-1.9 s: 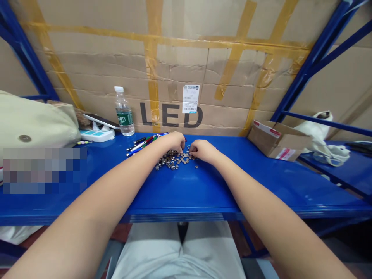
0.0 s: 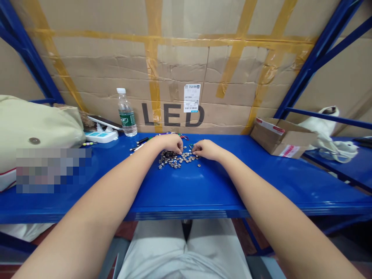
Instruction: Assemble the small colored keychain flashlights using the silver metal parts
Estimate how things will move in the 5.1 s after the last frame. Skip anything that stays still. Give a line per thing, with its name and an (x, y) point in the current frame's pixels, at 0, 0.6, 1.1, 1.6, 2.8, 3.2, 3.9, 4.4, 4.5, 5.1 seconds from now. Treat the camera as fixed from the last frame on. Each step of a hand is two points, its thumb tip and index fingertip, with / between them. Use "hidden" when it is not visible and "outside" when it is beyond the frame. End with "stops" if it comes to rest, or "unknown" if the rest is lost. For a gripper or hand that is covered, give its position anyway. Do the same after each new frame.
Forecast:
left hand: (180, 154)/(181, 154) (180, 153)/(182, 154) (190, 149)/(191, 151) (198, 155)/(201, 155) (188, 151)/(190, 154) (178, 143)/(179, 144) (175, 149)/(175, 148) (175, 152)/(178, 151) stops
right hand: (195, 153)/(192, 154) (196, 151)/(195, 155) (207, 154)/(203, 154) (205, 155)/(201, 156) (204, 157)/(204, 158) (201, 157)/(198, 159) (201, 157)/(199, 159) (185, 149)/(181, 151) (186, 149)/(182, 151) (188, 154)/(185, 153)

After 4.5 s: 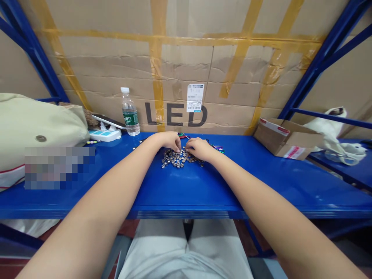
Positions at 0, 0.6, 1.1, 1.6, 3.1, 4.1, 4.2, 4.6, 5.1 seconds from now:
left hand: (178, 152)/(180, 151) (179, 151)/(180, 150) (179, 152)/(180, 151) (182, 151)/(185, 149) (180, 152)/(182, 153) (181, 148)/(186, 146) (180, 147)/(186, 146) (181, 150)/(181, 152) (179, 151)/(180, 150)
right hand: (189, 149)/(185, 151) (191, 153)/(188, 153) (194, 152)/(190, 153) (193, 155)/(191, 157) (186, 151)/(189, 152) (188, 153)/(186, 154) (188, 153)/(187, 153) (188, 153)/(188, 154) (179, 157)/(179, 155)

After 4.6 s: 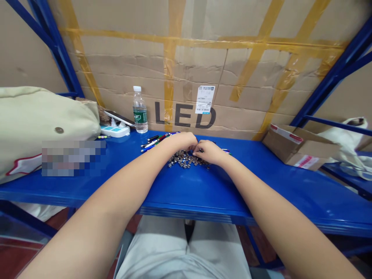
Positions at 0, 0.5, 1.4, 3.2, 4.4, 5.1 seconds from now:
left hand: (188, 150)/(188, 153) (186, 151)/(186, 151) (186, 152)/(187, 154) (184, 157)/(186, 160) (195, 151)/(202, 155) (194, 156)/(199, 159)
right hand: (195, 154)/(194, 155) (186, 157)/(186, 155) (188, 159)/(186, 158) (194, 158)/(193, 159) (207, 156)/(205, 157) (206, 155)/(203, 156)

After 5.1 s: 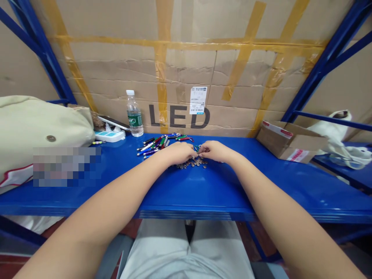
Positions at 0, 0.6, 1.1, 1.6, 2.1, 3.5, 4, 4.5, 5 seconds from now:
left hand: (190, 156)/(196, 159) (176, 142)/(178, 143) (175, 150)/(176, 151) (175, 148)/(177, 149) (178, 152)/(174, 151) (176, 152)/(178, 152) (175, 153)/(177, 153) (182, 157)/(181, 157) (180, 156)/(183, 157)
right hand: (203, 154)/(200, 156) (211, 148)/(209, 150) (208, 156)/(207, 157) unknown

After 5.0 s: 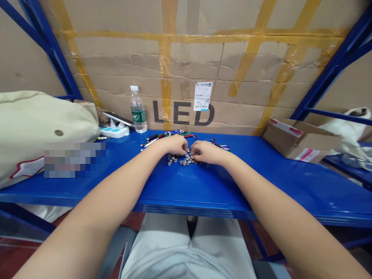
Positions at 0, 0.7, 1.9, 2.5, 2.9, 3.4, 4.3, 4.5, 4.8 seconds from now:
left hand: (183, 153)/(185, 153) (183, 151)/(187, 151) (184, 150)/(184, 149) (180, 155)/(182, 154) (177, 155)/(179, 155) (179, 154)/(184, 150) (185, 143)/(184, 144) (185, 131)/(184, 134) (188, 128)/(188, 133)
right hand: (194, 157)/(193, 158) (194, 156)/(192, 158) (206, 142)/(204, 142) (206, 141)/(204, 141) (205, 144)/(204, 145) (205, 145)/(203, 145) (204, 146)/(202, 145) (202, 138)/(198, 134) (197, 138)/(192, 136)

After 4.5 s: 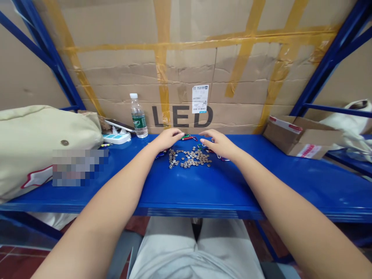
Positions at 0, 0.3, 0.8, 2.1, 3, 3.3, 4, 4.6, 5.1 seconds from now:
small silver metal disc: hidden hidden hidden hidden (200, 164) (200, 164) (197, 142) (196, 141) hidden
left hand: (185, 134)/(184, 137) (187, 131)/(188, 136) (184, 123)/(190, 128) (172, 136)/(170, 136) (186, 145)/(188, 143) (187, 145)/(189, 142) (193, 147)/(197, 143) (193, 146)/(196, 142) (189, 139)/(194, 137)
right hand: (201, 140)/(197, 137) (196, 141)/(191, 139) (196, 139)/(191, 139) (207, 138)/(203, 139) (203, 166)/(201, 165) (204, 165)/(202, 166) (200, 142)/(198, 141) (201, 141)/(199, 139) (200, 141)/(196, 135)

